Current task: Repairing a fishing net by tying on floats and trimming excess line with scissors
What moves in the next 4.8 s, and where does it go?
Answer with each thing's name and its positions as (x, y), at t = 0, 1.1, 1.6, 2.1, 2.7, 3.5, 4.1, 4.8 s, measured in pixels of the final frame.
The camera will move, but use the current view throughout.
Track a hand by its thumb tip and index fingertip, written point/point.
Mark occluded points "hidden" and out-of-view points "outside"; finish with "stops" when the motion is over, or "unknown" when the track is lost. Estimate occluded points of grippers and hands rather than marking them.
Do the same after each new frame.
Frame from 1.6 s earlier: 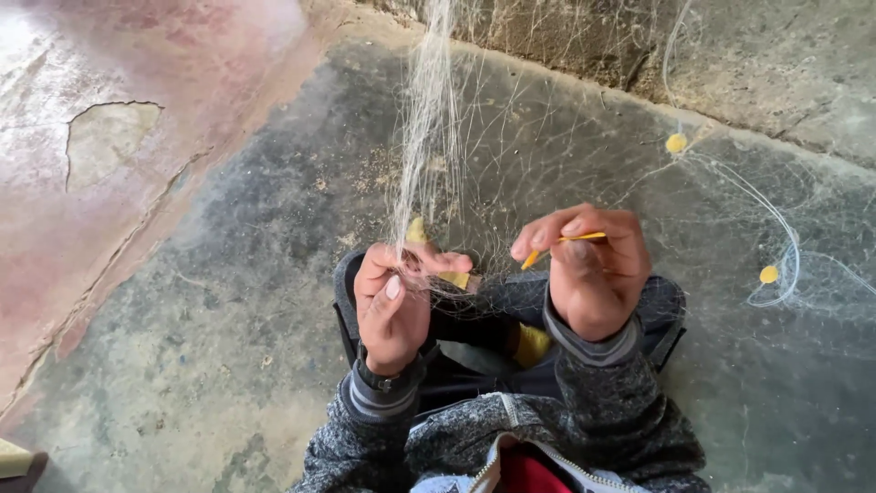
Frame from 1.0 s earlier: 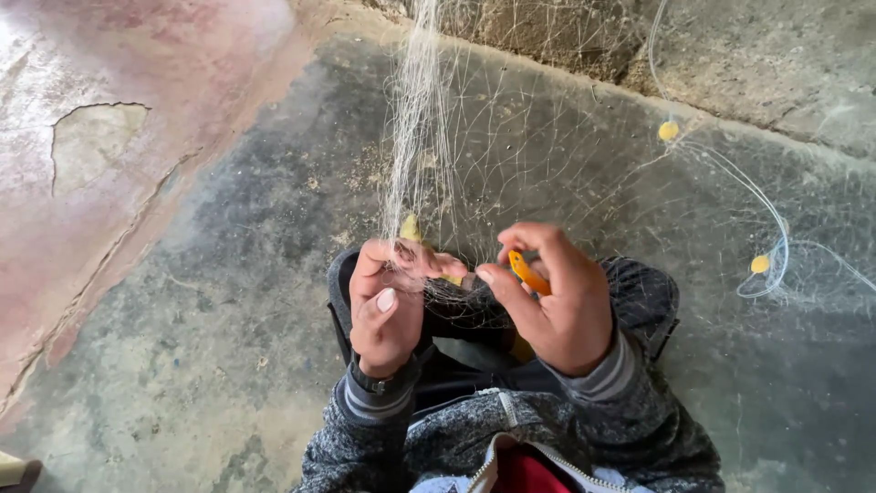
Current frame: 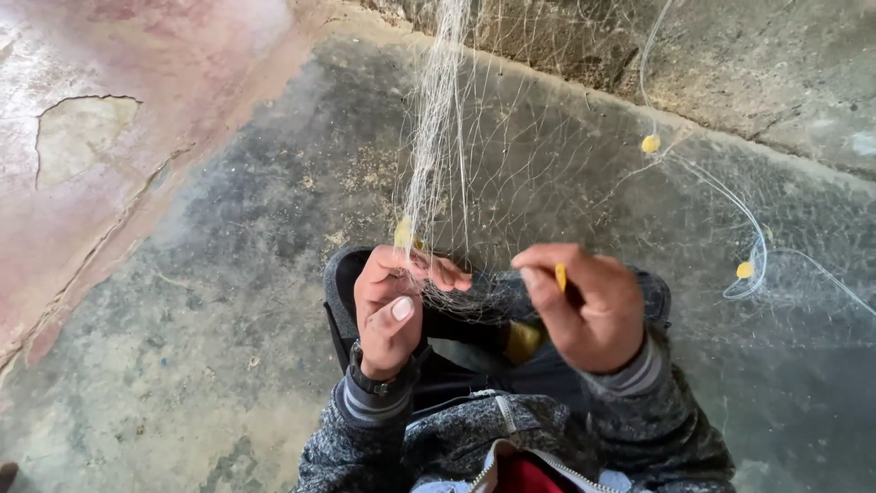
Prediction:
yellow netting needle: (561, 279) (547, 239) (531, 275) (519, 288) (518, 299) (517, 319) (463, 323) (502, 267)
white nylon fishing net: (452, 171) (442, 173) (425, 171) (417, 170) (413, 172) (431, 173) (436, 178) (437, 176)
left hand: (406, 307)/(422, 276) (390, 282)/(405, 282) (350, 284)/(389, 291) (408, 262)/(394, 280) (403, 289)/(378, 306) (416, 301)/(391, 303) (432, 292)/(431, 276) (373, 303)/(403, 293)
right hand: (525, 276)/(514, 270) (520, 220)/(508, 217) (500, 256)/(488, 252) (494, 271)/(479, 272) (491, 284)/(477, 285) (489, 306)/(473, 305) (464, 295)/(445, 286) (485, 260)/(476, 256)

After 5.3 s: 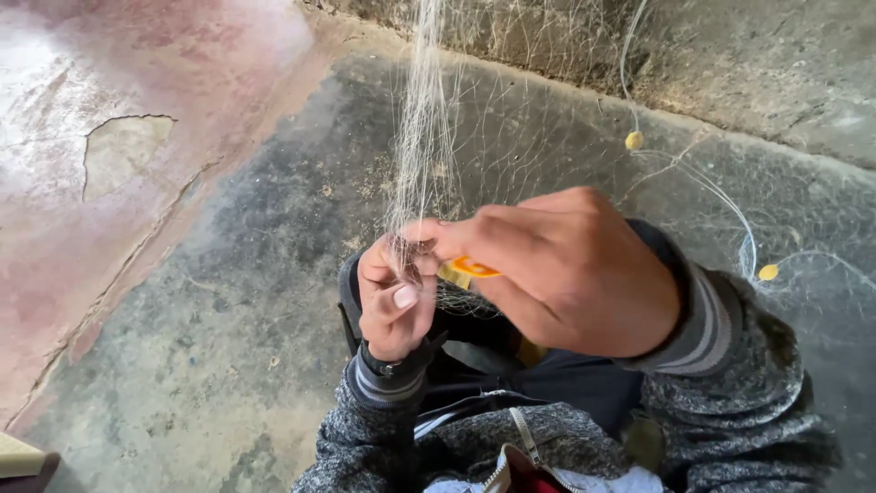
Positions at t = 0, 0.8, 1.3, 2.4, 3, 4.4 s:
yellow netting needle: (474, 267) (394, 228) (529, 220) (536, 204) (552, 181) (555, 239)
white nylon fishing net: (435, 164) (388, 89) (412, 157) (449, 148) (439, 147) (442, 153)
left hand: (410, 293)/(410, 283) (393, 243)/(363, 250) (394, 258)/(380, 261) (413, 275)/(414, 242) (429, 267)/(406, 267) (374, 290)/(400, 281)
right hand: (457, 254)/(443, 257) (358, 259)/(407, 201) (502, 232)/(511, 221) (497, 218)/(493, 227) (520, 191)/(497, 171) (509, 243)/(513, 265)

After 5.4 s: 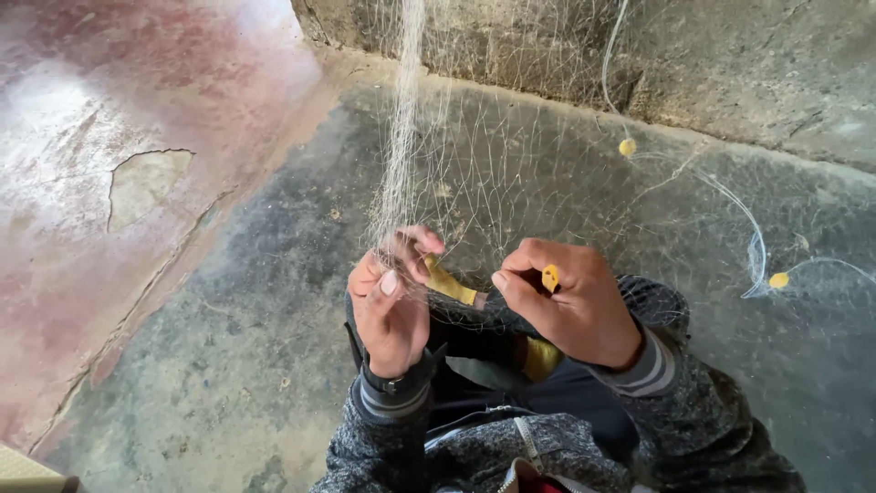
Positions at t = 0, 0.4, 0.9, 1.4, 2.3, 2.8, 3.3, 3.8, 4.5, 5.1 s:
yellow netting needle: (550, 279) (551, 279) (548, 283) (547, 286) (601, 270) (460, 239) (407, 252) (447, 238) (462, 235) (426, 244)
white nylon fishing net: (431, 175) (430, 176) (424, 178) (428, 180) (447, 164) (432, 145) (410, 146) (420, 169) stops
left hand: (394, 279)/(412, 283) (373, 286)/(392, 291) (356, 309)/(385, 299) (402, 275)/(401, 287) (434, 278)/(421, 271) (411, 268)/(430, 282) (403, 251)/(407, 254) (411, 246)/(415, 252) (412, 245)/(419, 249) (419, 248)/(423, 252)
right hand: (500, 268)/(499, 285) (499, 275)/(504, 292) (500, 278)/(503, 294) (499, 280)/(502, 294) (545, 260)/(486, 273) (392, 266)/(364, 318) (422, 272)/(363, 231) (476, 232)/(465, 226) (460, 232)/(445, 219) (440, 248)/(413, 221)

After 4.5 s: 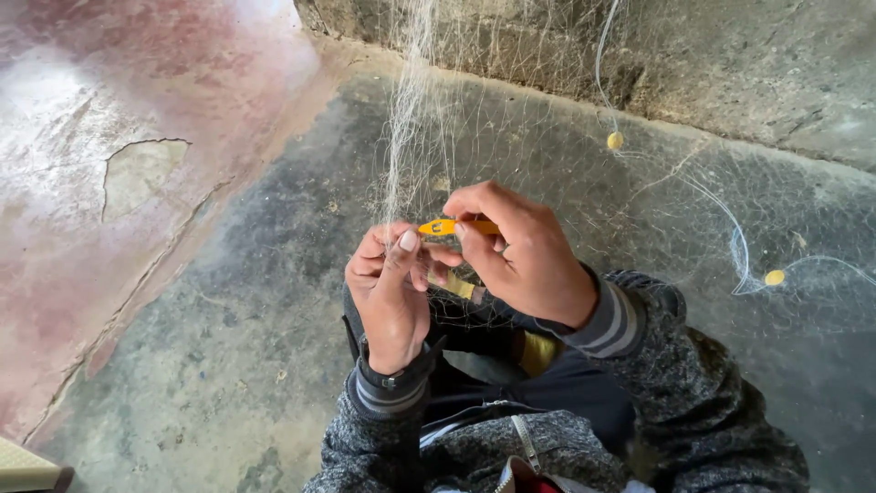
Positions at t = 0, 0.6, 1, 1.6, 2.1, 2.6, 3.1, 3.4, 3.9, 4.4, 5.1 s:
yellow netting needle: (463, 227) (426, 236) (447, 237) (463, 221) (464, 233) (474, 228) (451, 255) (449, 232) (455, 234) (449, 235) (447, 241)
white nylon fishing net: (422, 157) (424, 160) (416, 169) (421, 169) (417, 172) stops
right hand: (460, 224)/(445, 210) (440, 240)/(413, 212) (453, 230)/(444, 231) (476, 216)/(459, 216) (470, 233)/(457, 224) (496, 225)/(484, 219) (467, 233)/(479, 247) (465, 226)/(465, 227) (472, 232)/(461, 229) (464, 230)/(450, 223) (459, 236)/(444, 232)

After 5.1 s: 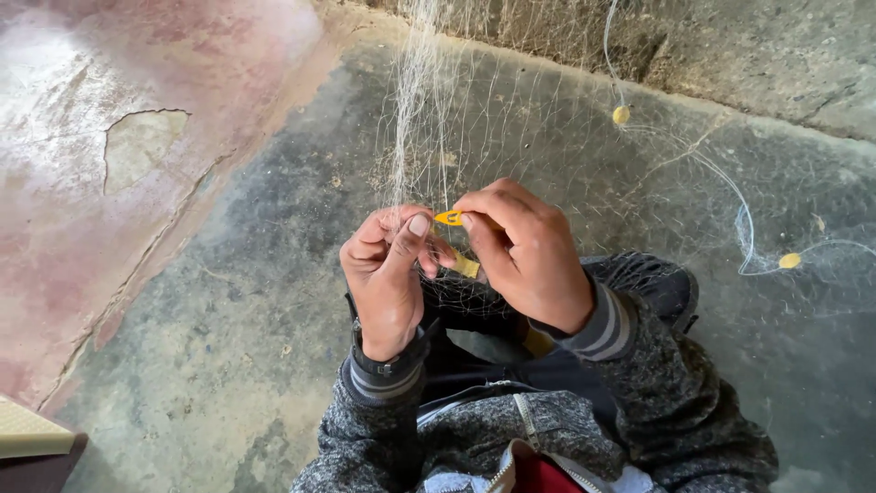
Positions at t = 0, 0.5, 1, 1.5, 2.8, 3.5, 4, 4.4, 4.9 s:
yellow netting needle: (456, 219) (461, 218) (458, 218) (468, 206) (465, 212) (509, 217) (540, 222) (548, 220) (575, 313)
left hand: (425, 221)/(429, 220) (424, 220)/(427, 220) (426, 224)/(432, 227) (420, 224)/(426, 223) (433, 230)/(436, 225) (402, 238)/(411, 247) (390, 253)/(389, 259) (389, 259)/(400, 276) (391, 262)/(400, 280)
right hand: (468, 214)/(453, 209) (476, 212)/(461, 207) (475, 217)/(462, 210) (489, 207)/(476, 201) (487, 208)/(474, 207) (522, 201)/(531, 215) (497, 213)/(493, 205) (502, 193)/(501, 194) (512, 288)/(502, 282)

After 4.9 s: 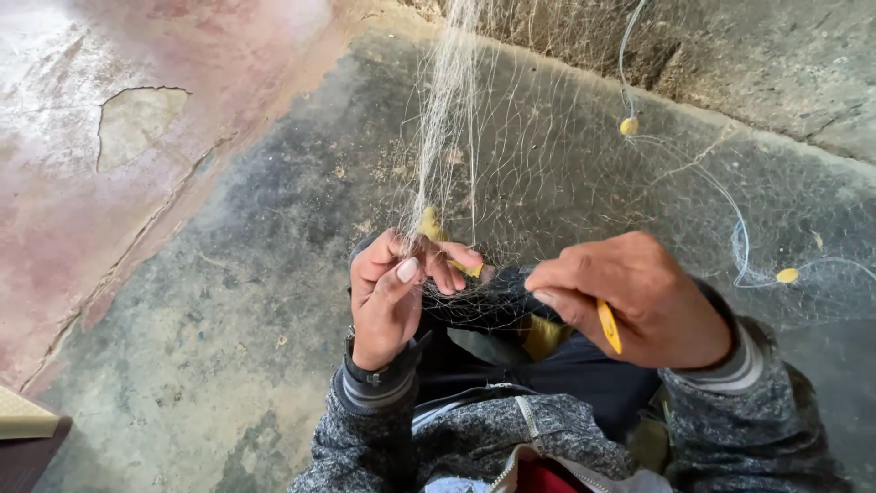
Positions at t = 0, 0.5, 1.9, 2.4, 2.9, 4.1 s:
yellow netting needle: (608, 325) (601, 367) (573, 335) (588, 320) (693, 250) hidden
white nylon fishing net: (454, 162) (465, 156) (484, 115) (499, 99) (459, 100) (460, 124)
left hand: (414, 261)/(421, 280) (438, 258)/(441, 277) (465, 223)/(459, 245) (479, 203)/(466, 230) (417, 197)/(428, 203) (370, 258)/(424, 253)
right hand: (542, 295)/(531, 288) (537, 337)/(521, 333) (509, 310)/(494, 308) (526, 297)/(508, 292) (645, 201)/(618, 180) (595, 426)/(581, 415)

